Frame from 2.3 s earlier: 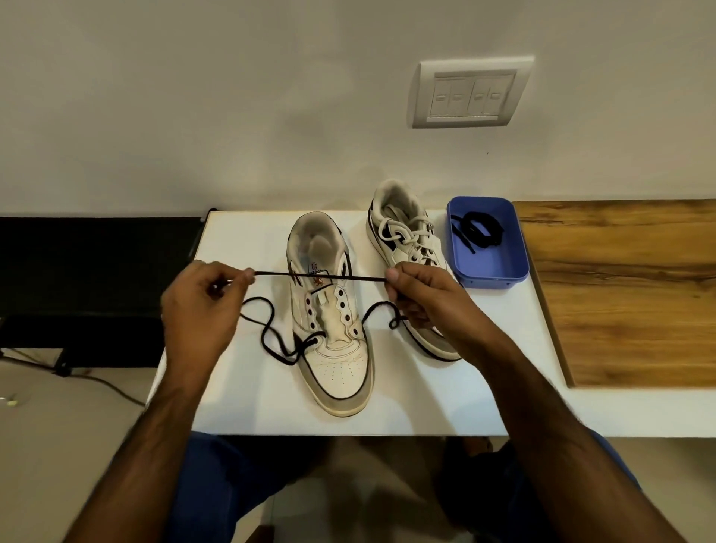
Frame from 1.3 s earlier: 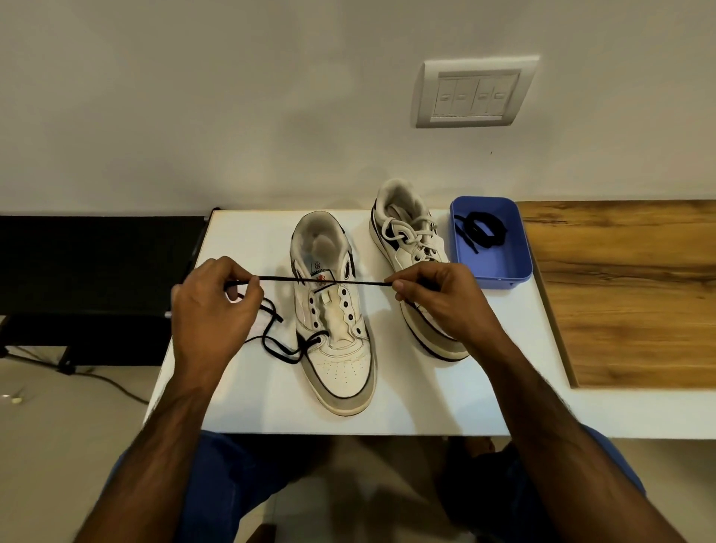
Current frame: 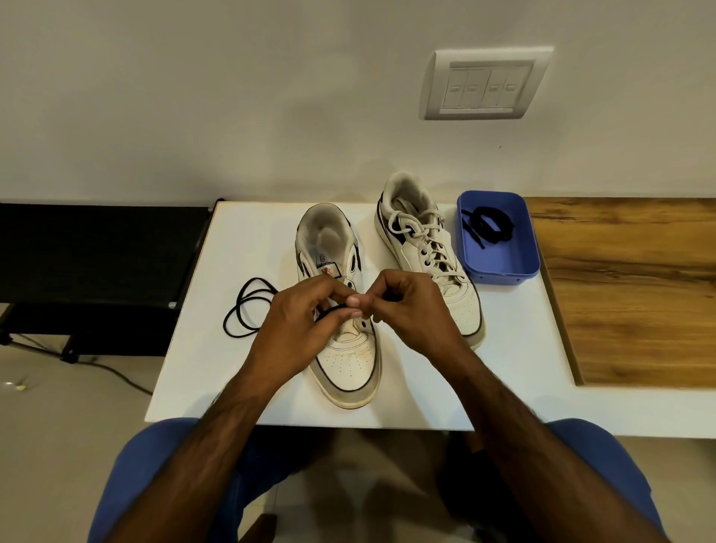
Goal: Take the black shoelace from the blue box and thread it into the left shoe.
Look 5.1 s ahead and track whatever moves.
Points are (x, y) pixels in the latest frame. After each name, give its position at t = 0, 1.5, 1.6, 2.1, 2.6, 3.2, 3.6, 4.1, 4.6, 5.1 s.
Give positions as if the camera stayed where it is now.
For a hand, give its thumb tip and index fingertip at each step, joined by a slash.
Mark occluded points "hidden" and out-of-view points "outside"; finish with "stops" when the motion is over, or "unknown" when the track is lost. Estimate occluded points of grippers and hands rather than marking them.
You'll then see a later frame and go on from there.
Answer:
black shoelace: (244, 305) (241, 306) (240, 306) (243, 306) (242, 306) (244, 305) (349, 326) (347, 327) (345, 330) (399, 312)
left hand: (352, 308)/(352, 301) (355, 329)/(353, 328) (357, 328)/(357, 325) (361, 330)/(358, 326) (360, 327)/(356, 328) (369, 343)/(359, 305) (371, 350)/(366, 309) stops
right hand: (352, 298)/(364, 307) (369, 320)/(371, 323) (368, 320)/(370, 324) (375, 323)/(377, 327) (373, 327)/(371, 329) (370, 326)/(374, 325) (458, 250)/(456, 256) (372, 320)/(377, 320) (375, 321)/(382, 314) (447, 246)/(446, 263)

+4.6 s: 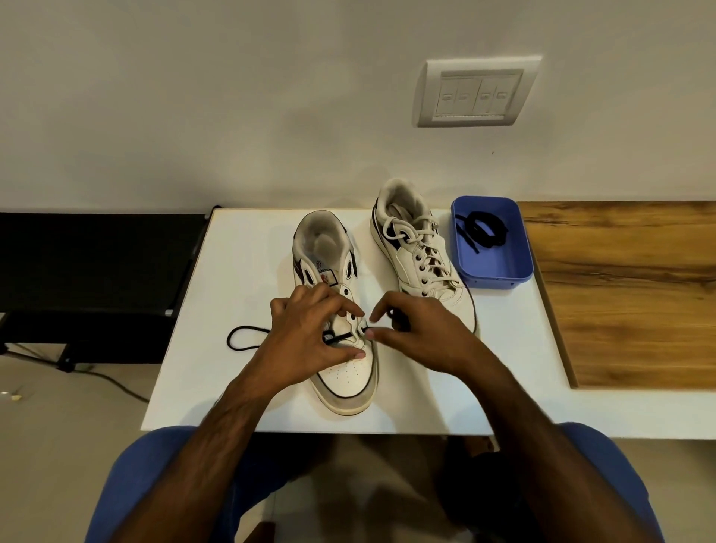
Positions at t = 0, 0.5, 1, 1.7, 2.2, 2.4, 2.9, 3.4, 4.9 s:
black shoelace: (341, 336) (394, 318) (384, 303) (336, 332) (344, 336) (345, 336) (341, 335) (368, 318) (376, 327)
left hand: (366, 354)/(360, 313) (366, 355)/(358, 313) (365, 355)/(358, 306) (340, 363)/(347, 297) (341, 362)/(347, 305) (333, 351)/(321, 317) (312, 340)/(312, 330) (287, 331)/(289, 323) (245, 314)/(281, 316)
right hand: (371, 327)/(377, 320) (440, 252)/(439, 269) (404, 282)/(408, 287) (371, 325)/(373, 326) (362, 334)/(373, 319) (363, 335)/(372, 336) (370, 319)/(379, 329) (387, 299)/(393, 293) (411, 318)/(397, 311)

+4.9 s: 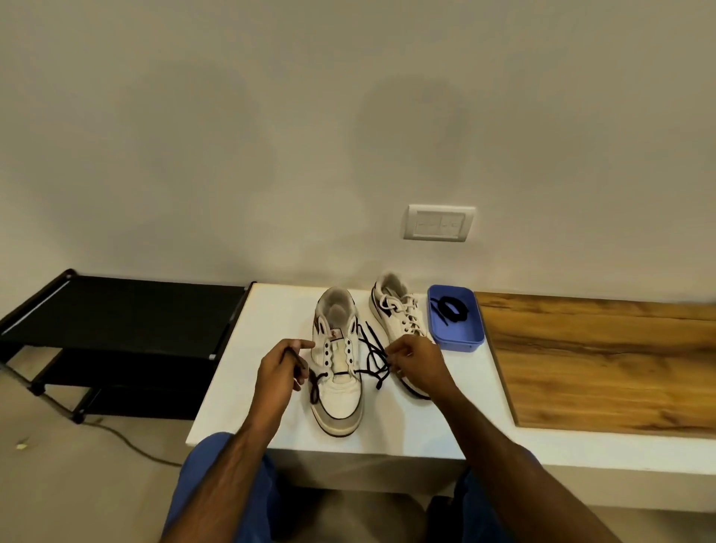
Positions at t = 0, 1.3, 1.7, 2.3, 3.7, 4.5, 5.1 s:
black shoelace: (374, 360) (325, 374) (317, 368) (307, 349) (374, 172) (340, 337) (337, 384)
left hand: (293, 343)/(314, 346) (309, 369)/(315, 373) (278, 337)/(286, 346) (281, 283)/(291, 303) (308, 50)/(347, 115) (266, 163)/(278, 148) (310, 360)/(317, 367)
right hand: (397, 358)/(388, 354) (334, 379)/(325, 363) (325, 382)/(325, 364) (330, 362)/(333, 371) outside (304, 221)/(294, 245) (359, 288)/(352, 290)

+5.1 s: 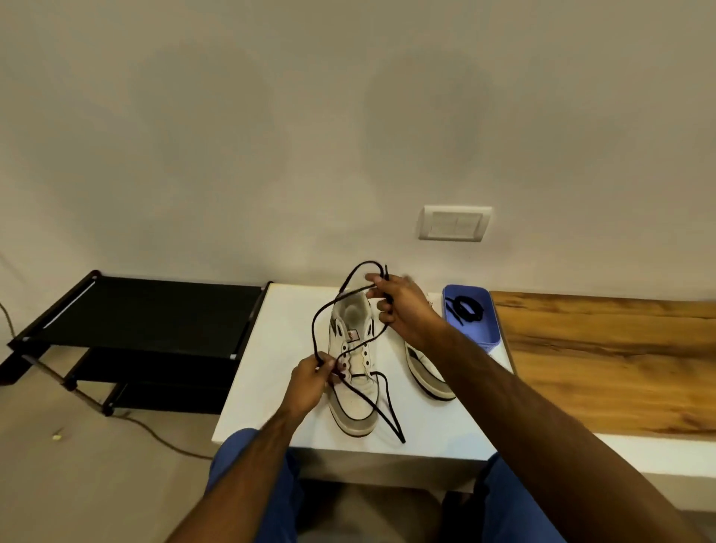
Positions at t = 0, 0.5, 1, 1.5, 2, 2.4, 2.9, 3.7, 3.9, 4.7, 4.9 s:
black shoelace: (356, 387) (354, 392) (356, 376) (361, 372) (367, 355) (388, 282) (374, 364) (357, 377) (360, 379) (392, 263) (395, 248)
left hand: (328, 363)/(335, 370) (335, 373)/(328, 376) (326, 353)/(314, 341) (345, 320)/(353, 313) (354, 254)/(369, 267) (340, 133)/(345, 120) (290, 144)/(308, 132) (318, 475)/(327, 464) (330, 457)/(335, 455) (340, 22)/(336, 22) (340, 1)/outside
right hand: (377, 294)/(369, 295) (360, 368)/(375, 361) (370, 360)/(378, 356) (376, 316)/(378, 316) (362, 265)/(364, 270) (334, 161)/(335, 171) (352, 76)/(324, 114) (354, 335)/(346, 355) (362, 335)/(351, 356) outside outside

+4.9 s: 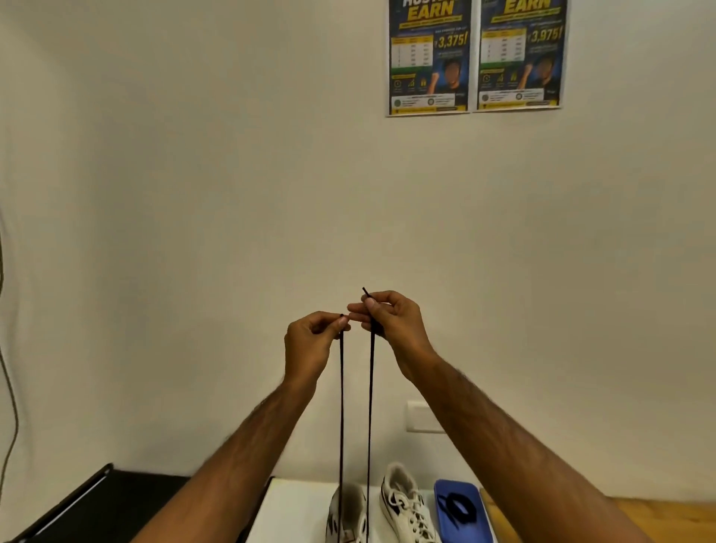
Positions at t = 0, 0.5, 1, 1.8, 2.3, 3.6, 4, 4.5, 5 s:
black shoelace: (370, 431) (383, 520) outside outside (348, 485) outside outside outside outside
left hand: (345, 321)/(346, 319) (330, 402)/(333, 404) outside outside (337, 386)/(353, 379) (327, 440)/(326, 441) outside outside outside
right hand: (370, 299)/(364, 300) (373, 362)/(370, 365) outside outside (366, 375)/(357, 366) (386, 423)/(383, 422) outside/(383, 531) outside outside

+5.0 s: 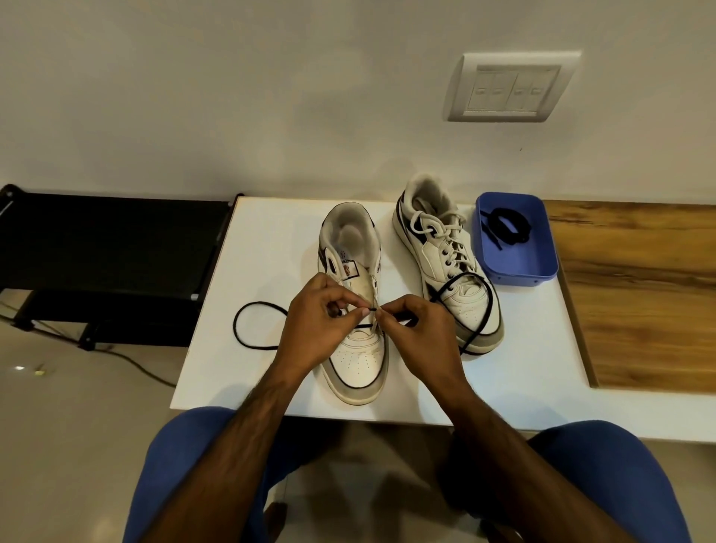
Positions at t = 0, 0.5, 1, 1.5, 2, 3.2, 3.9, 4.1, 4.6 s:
black shoelace: (362, 326) (364, 324) (362, 326) (364, 315) (387, 322) (393, 318) (391, 319) (398, 318) (410, 312)
left hand: (368, 310)/(368, 301) (370, 314)/(369, 307) (368, 310)/(369, 304) (375, 313)/(362, 277) (364, 287)/(369, 273) (368, 296)/(358, 270) (365, 295)/(354, 266) (377, 305)/(370, 276) (388, 337)/(382, 330)
right hand: (379, 312)/(378, 313) (375, 313)/(376, 313) (379, 311)/(376, 312) (386, 302)/(389, 304) (383, 299)/(387, 300) (468, 251)/(468, 255) (396, 282)/(403, 298) (397, 259)/(409, 269) (406, 246)/(386, 229)

